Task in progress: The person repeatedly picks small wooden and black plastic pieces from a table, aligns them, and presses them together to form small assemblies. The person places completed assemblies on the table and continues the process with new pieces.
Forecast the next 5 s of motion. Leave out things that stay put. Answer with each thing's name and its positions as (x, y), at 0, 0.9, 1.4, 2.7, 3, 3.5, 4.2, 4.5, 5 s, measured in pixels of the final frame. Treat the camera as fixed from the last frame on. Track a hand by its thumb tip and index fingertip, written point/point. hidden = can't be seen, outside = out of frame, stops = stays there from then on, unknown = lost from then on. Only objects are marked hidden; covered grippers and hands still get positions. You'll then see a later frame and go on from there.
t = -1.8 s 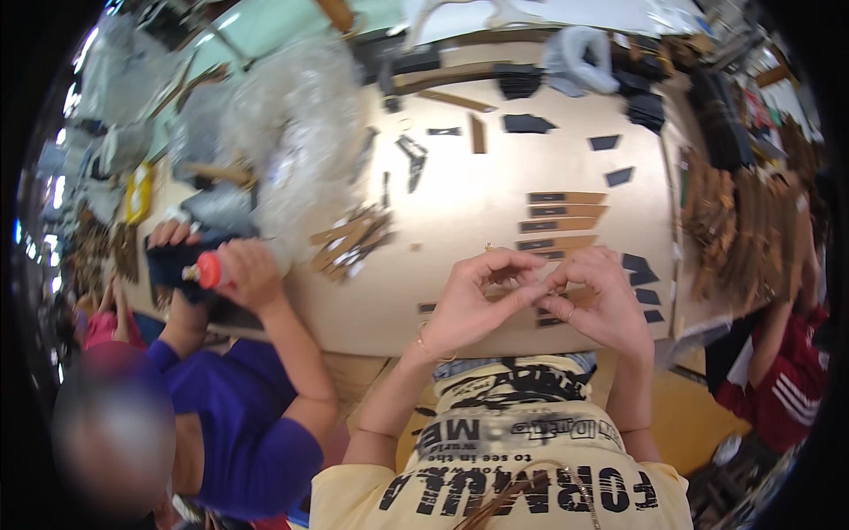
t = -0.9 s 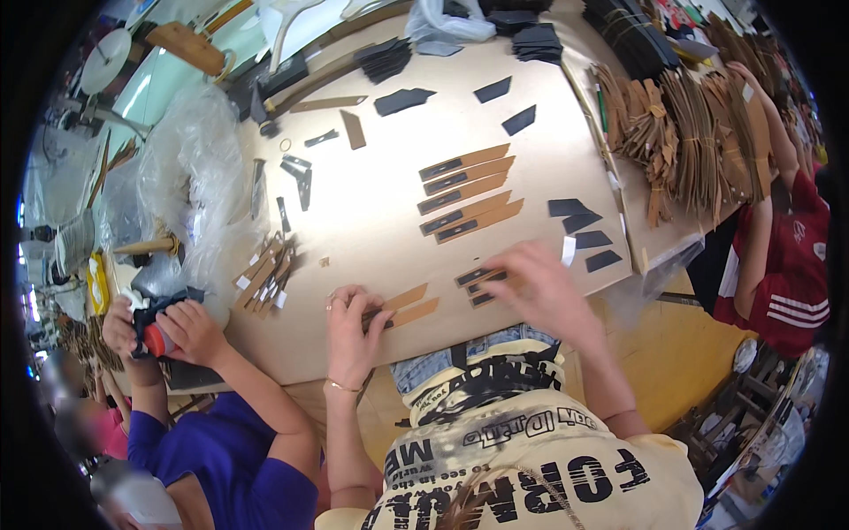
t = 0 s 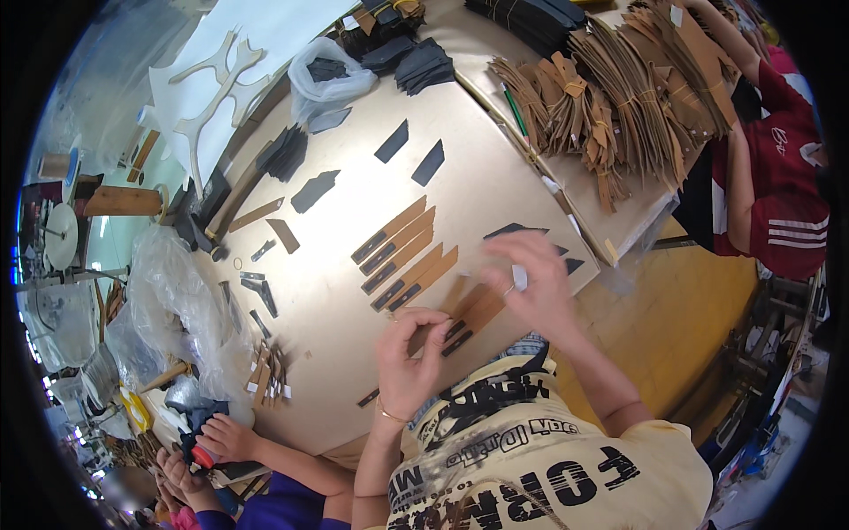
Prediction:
tan strip with black tab: (411, 322) (443, 308) (471, 252) (478, 221) stops
black angled piece: (501, 233) (484, 210) stops
left hand: (446, 325)/(439, 316) (473, 307)/(460, 282) (463, 258)/(453, 244) (452, 229)/(443, 214) (450, 227)/(443, 214) (453, 236)/(457, 222) (457, 242)/(463, 229) (455, 239)/(463, 225) (477, 235)/(463, 209)
right hand: (484, 269)/(490, 247) (491, 206)/(489, 188) (496, 244)/(495, 228) (499, 221)/(514, 207) (498, 219)/(516, 207) (498, 220)/(517, 206) (512, 213)/(522, 188) (513, 227)/(507, 210) (476, 226)/(478, 215)

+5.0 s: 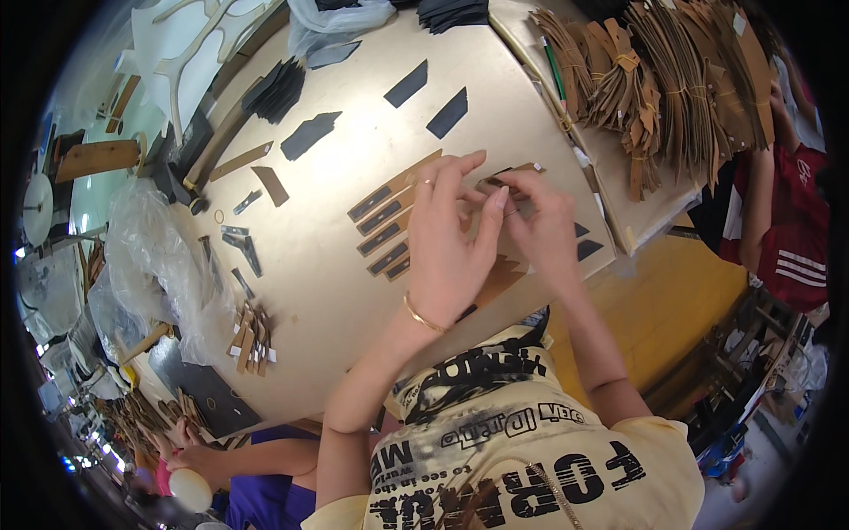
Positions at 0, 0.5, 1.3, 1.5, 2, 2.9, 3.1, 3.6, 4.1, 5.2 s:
tan strip with black tab: (499, 183) (511, 171) (500, 186) (496, 186) (494, 183) (492, 183) (492, 179) (493, 184) (461, 186) hidden
small white paper slip: (542, 257) (550, 256) (514, 230) (504, 223) (475, 204) (478, 188) (477, 186) (488, 192) hidden hidden
left hand: (498, 204)/(485, 172) (534, 264)/(529, 253) (480, 184)/(478, 186) (475, 191)/(474, 190) (470, 196)/(471, 174) (484, 195)/(460, 167) (483, 199)/(459, 175) (461, 290)/(443, 278) (386, 323)/(371, 322) (163, 328)/(158, 322)
right hand: (494, 190)/(497, 179) (500, 178)/(502, 179) (500, 189)/(498, 174) (500, 189)/(503, 171) (507, 181)/(518, 154) (497, 192)/(500, 157) (499, 205)/(491, 160) (516, 189)/(511, 150) (502, 197)/(516, 187) (586, 198)/(592, 185)

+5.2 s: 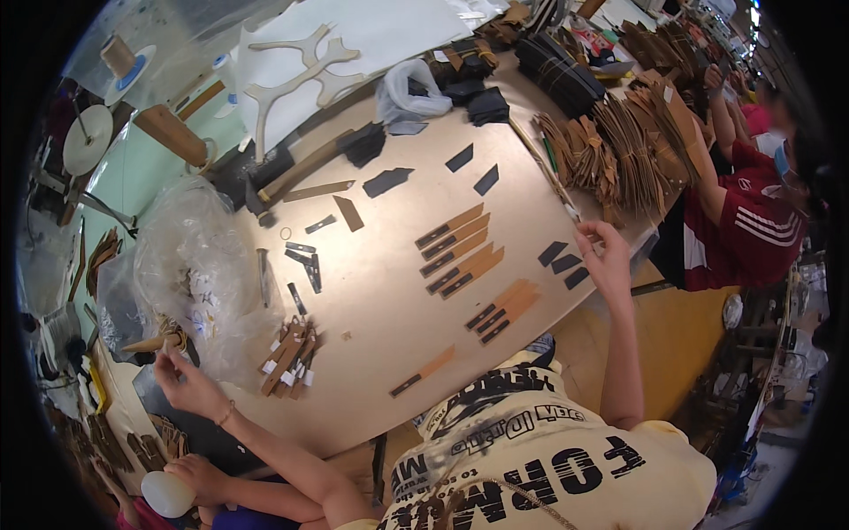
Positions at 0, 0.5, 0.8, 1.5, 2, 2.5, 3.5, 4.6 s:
tan strip with black tab: (423, 372) (423, 372) (421, 380) (437, 277) (466, 272) (499, 257) (541, 264) (535, 256)
black angled piece: (552, 252) (552, 252) (552, 252) (552, 252) (511, 213) (518, 210) stops
black angled piece: (565, 264) (565, 264) (565, 264) (565, 264) (522, 222) (531, 220) stops
black angled piece: (576, 277) (576, 277) (576, 277) (576, 277) (571, 278) (567, 278) (542, 248) (542, 248)
small white paper slip: hidden (305, 368) (329, 333) hidden hidden (489, 256) (501, 265) (492, 263)
left hand: (178, 335)/(172, 329) (292, 368)/(285, 351) (347, 339)/(346, 327) (441, 286)/(440, 294) (468, 287)/(466, 293) (501, 271)/(494, 272) (519, 282)/(515, 279) (513, 275)/(506, 270)
right hand: (577, 234)/(579, 226) (442, 347)/(435, 327) (440, 372)/(439, 362) (565, 247)/(566, 224) (508, 266)/(508, 221) (576, 270)/(580, 253) (553, 260)/(555, 247) (546, 252)/(555, 237)

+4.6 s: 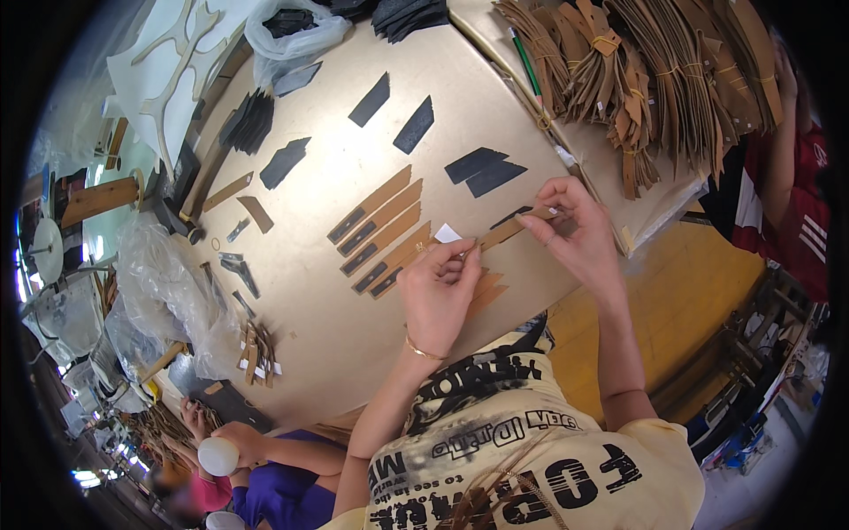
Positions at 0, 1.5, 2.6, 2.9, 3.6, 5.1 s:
tan strip with black tab: (501, 233) (508, 226) (512, 224) (511, 224) (517, 218) (499, 215)
small white paper slip: (447, 235) (451, 221) (462, 220) (463, 221) (464, 214) hidden
left hand: (475, 252)/(468, 242) (489, 241)/(472, 229) (492, 237)/(481, 235) (492, 237)/(481, 235) (492, 234)/(483, 224) (510, 267)/(515, 220)
right hand: (524, 220)/(541, 195) (523, 220)/(543, 197) (543, 211)/(566, 177) (542, 213)/(564, 179) (556, 224)/(550, 195) (544, 210)/(557, 217)

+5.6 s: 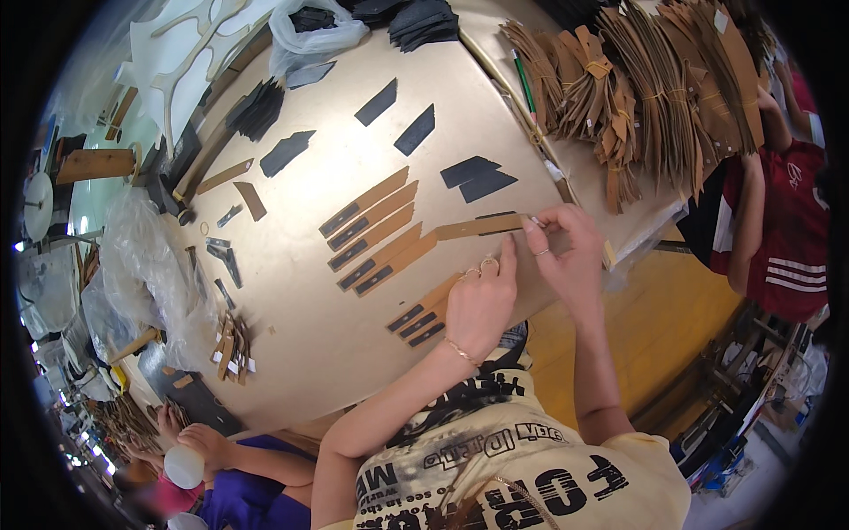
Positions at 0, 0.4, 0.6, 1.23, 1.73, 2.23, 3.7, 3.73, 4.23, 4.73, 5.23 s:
tan strip with black tab: (486, 225) (486, 227) (486, 227) (485, 227) (484, 224) (498, 216) (504, 217) (505, 217) (502, 217) (502, 216) (505, 209)
black angled piece: (499, 223) (497, 222) (498, 221) (497, 221) (502, 217) (498, 216) (511, 211) (512, 211) (510, 211) (511, 214) hidden
small white paper slip: hidden hidden hidden hidden (416, 248) (391, 266) (482, 220) (480, 219) (481, 220) (480, 215) (501, 209)
left hand: (498, 277)/(504, 231) (474, 278)/(477, 226) (473, 281)/(476, 226) (473, 278)/(475, 228) (410, 246)/(404, 215) (393, 265)/(402, 244) (471, 226)/(464, 199) (470, 223)/(462, 200) (481, 222)/(463, 211) (457, 220)/(443, 185) (383, 323)/(376, 306)
right hand: (526, 223)/(538, 223) (529, 224)/(540, 224) (533, 222)/(543, 223) (532, 223)/(541, 216) (505, 245)/(492, 215) (486, 238)/(457, 206) (511, 221)/(543, 183) (511, 221)/(543, 184) (507, 223)/(540, 184) (503, 257)/(494, 201) (535, 206)/(545, 181)

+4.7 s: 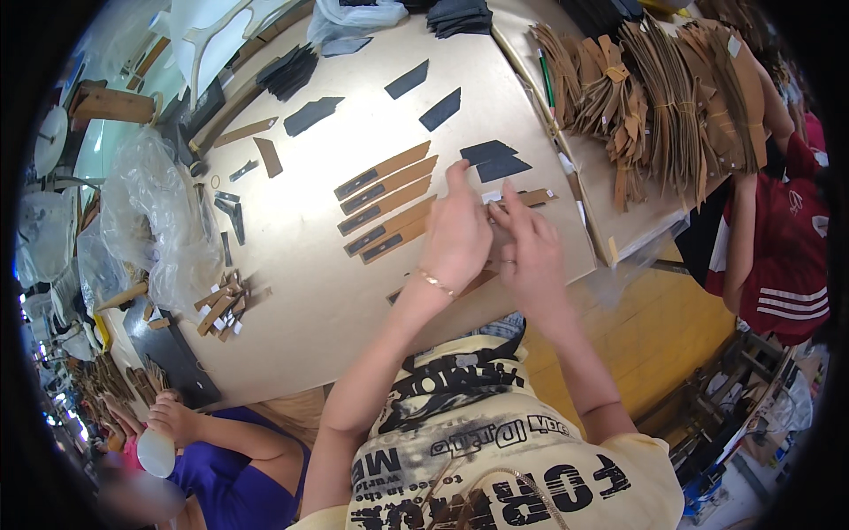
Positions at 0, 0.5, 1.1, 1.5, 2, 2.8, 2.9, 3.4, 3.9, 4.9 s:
tan strip with black tab: (513, 201) (515, 198) (371, 292) (217, 296) hidden hidden hidden hidden hidden hidden
tan strip with black tab: (451, 297) (451, 297) (451, 297) (451, 297) (451, 297) (452, 301) (452, 298) (428, 328) (423, 141) (437, 119)
small white paper slip: (492, 197) (512, 198) hidden hidden hidden hidden hidden hidden hidden hidden
left hand: (470, 200)/(459, 166) (386, 291)/(381, 272) (361, 320)/(339, 276) (204, 312)/(194, 309) (157, 255)/(155, 251) (245, 290)/(226, 270) (378, 309)/(374, 281) (425, 308)/(437, 311) (401, 163)/(407, 158) (414, 159)/(422, 144)
right hand: (510, 242)/(507, 184) (545, 198)/(556, 174) (398, 296)/(408, 276) (405, 244)/(413, 220) (516, 237)/(523, 224) (485, 296)/(495, 279) (488, 296)/(497, 281) (471, 309)/(475, 296) (439, 155)/(431, 128) (469, 116)/(470, 111)

